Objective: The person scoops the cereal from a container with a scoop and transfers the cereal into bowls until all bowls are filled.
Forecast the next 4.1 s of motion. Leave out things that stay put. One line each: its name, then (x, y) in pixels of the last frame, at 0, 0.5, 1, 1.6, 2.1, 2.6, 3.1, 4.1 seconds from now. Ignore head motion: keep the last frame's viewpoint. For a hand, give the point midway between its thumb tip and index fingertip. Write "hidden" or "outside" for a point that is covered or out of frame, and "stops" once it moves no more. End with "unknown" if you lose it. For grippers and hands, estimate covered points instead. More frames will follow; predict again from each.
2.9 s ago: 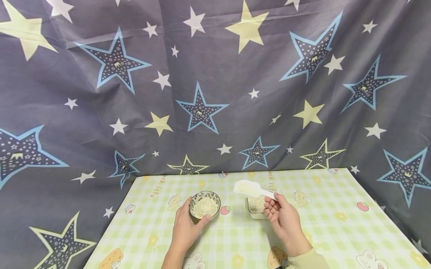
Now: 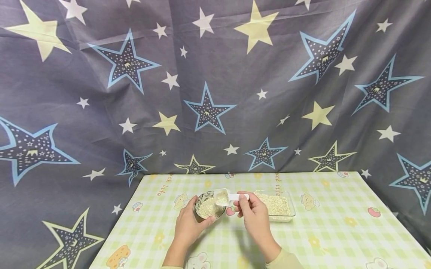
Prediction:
white plastic scoop: (228, 197) (222, 199) (219, 195) (218, 199) (222, 197) (262, 190) (296, 195) (286, 198)
left hand: (201, 205) (200, 205) (200, 205) (201, 205) (201, 205) (205, 203) (247, 201) (252, 198)
right hand: (233, 194) (225, 195) (221, 198) (219, 205) (224, 200) (271, 186) (298, 189) (289, 190)

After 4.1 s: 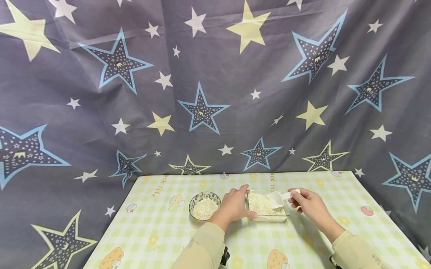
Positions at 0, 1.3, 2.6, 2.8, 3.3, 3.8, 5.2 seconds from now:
white plastic scoop: (280, 198) (278, 200) (280, 194) (276, 193) (262, 191) (236, 192) (217, 193)
left hand: (247, 198) (233, 196) (193, 205) stops
right hand: (283, 190) (288, 197) (291, 194) (287, 193) (273, 190) (247, 190) (224, 187)

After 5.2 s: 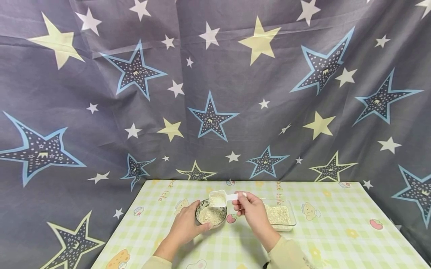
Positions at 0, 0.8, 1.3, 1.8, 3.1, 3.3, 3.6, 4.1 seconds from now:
white plastic scoop: (224, 198) (225, 195) (225, 209) (224, 212) (225, 208) (229, 207) (234, 204) (245, 203)
left hand: (201, 211) (201, 211) (201, 212) (201, 212) (202, 211) (206, 209) (215, 207) (228, 208)
right hand: (231, 193) (229, 196) (225, 214) (224, 221) (226, 217) (229, 214) (235, 211) (245, 209)

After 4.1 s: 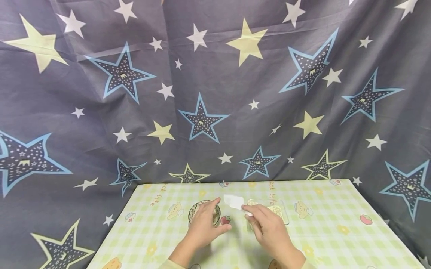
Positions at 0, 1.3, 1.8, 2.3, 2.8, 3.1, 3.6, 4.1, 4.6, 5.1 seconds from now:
white plastic scoop: (237, 204) (284, 208) (279, 209) (280, 211) (279, 214) (278, 214) (276, 213) (283, 204) (282, 203) (278, 200)
left hand: (220, 210) (246, 209) (246, 209) (246, 209) (246, 209) (246, 209) (246, 210) (246, 210) (244, 208) (215, 203)
right hand: (237, 210) (282, 202) (277, 199) (284, 202) (284, 208) (282, 208) (283, 209) (293, 205) (293, 203) (288, 200)

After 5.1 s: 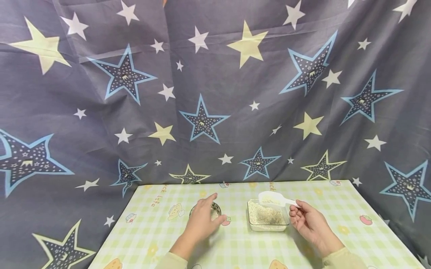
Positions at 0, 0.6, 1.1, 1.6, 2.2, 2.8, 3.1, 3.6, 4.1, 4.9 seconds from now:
white plastic scoop: (278, 200) (256, 197) (240, 201) (233, 203) (229, 206) (227, 205) (226, 205) (226, 204) (224, 203) (218, 204)
left hand: (216, 204) (196, 213) stops
right hand: (289, 200) (267, 195) (251, 196) (243, 198) (236, 198) (232, 196) (231, 196) (229, 195) (226, 197) (219, 205)

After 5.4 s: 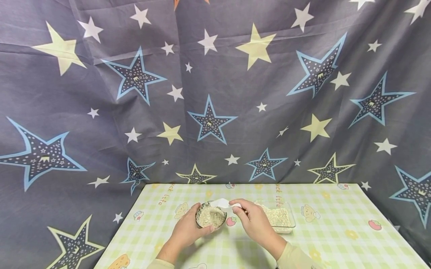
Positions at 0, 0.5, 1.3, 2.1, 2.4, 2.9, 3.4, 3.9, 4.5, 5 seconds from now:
white plastic scoop: (224, 204) (225, 204) (236, 198) (269, 200) (282, 202) (290, 204) (291, 205) (290, 205) (284, 208) (283, 211)
left hand: (202, 213) (202, 214) (202, 214) (215, 212) (225, 214) (248, 216) (256, 212) (254, 210) stops
right hand: (225, 205) (226, 204) (238, 199) (271, 195) (286, 197) (295, 197) (293, 197) (291, 197) (288, 201) (289, 204)

